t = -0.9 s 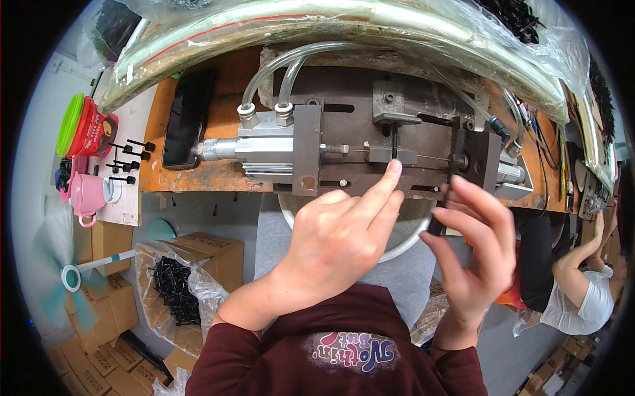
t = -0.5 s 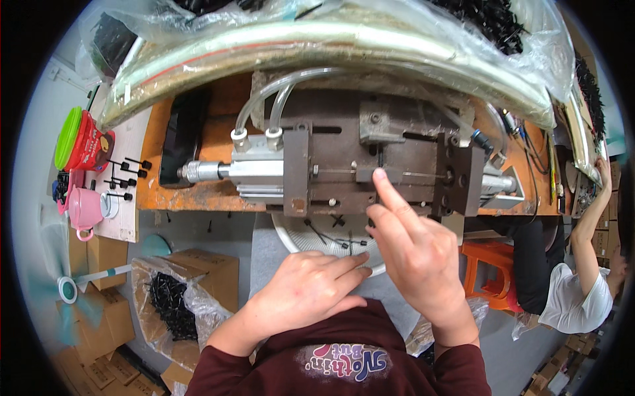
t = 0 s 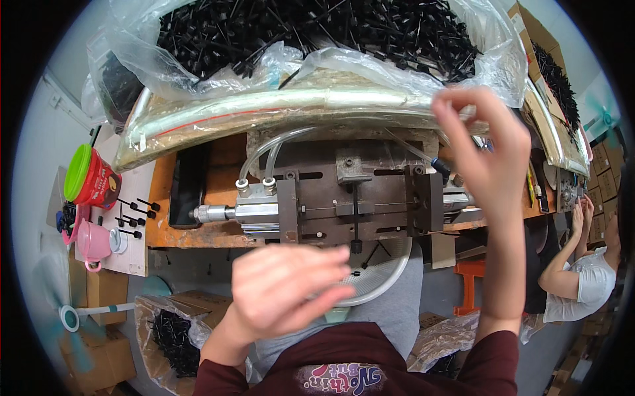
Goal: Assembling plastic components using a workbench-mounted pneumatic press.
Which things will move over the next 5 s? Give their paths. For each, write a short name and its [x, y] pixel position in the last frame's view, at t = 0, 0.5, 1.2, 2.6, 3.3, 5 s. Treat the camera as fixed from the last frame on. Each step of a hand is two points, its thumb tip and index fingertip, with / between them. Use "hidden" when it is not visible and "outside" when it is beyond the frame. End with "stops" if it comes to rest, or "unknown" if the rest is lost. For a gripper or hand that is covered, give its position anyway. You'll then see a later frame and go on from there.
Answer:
black plastic stem with knob: hidden hidden hidden [352, 174] [356, 204] hidden
black plastic stem with knob: hidden hidden hidden hidden [356, 57] [424, 216]
left hand: [347, 285]/[343, 269] [387, 107]/[373, 85] [314, 280]/[319, 251] [348, 225]/[341, 201] [361, 256]/[360, 243] [365, 317]/[363, 288]
right hand: [439, 111]/[444, 101] [465, 97]/[450, 87] [400, 48]/[381, 12] [335, 224]/[331, 196] [372, 71]/[364, 50] [415, 203]/[398, 209]

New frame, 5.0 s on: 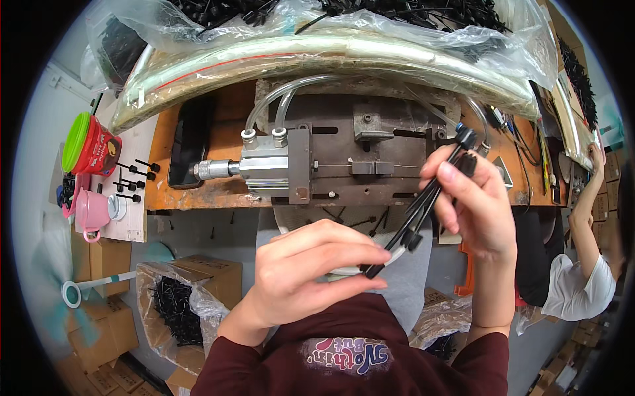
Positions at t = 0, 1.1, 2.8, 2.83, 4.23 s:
black plastic stem with knob: [401, 234] [373, 177] hidden hidden hidden
black plastic stem with knob: [423, 218] [405, 250] [372, 173] [372, 173] hidden
black plastic stem with knob: [451, 178] [425, 170] [434, 239] [422, 234] [375, 160]
left hand: [379, 286]/[381, 253] [400, 274]/[402, 237] [395, 250]/[397, 213] [404, 264]/[408, 221] [378, 225]/[374, 210]
right hand: [443, 163]/[423, 168] [414, 217]/[409, 193] [440, 215]/[437, 182] [432, 219]/[426, 186] outside

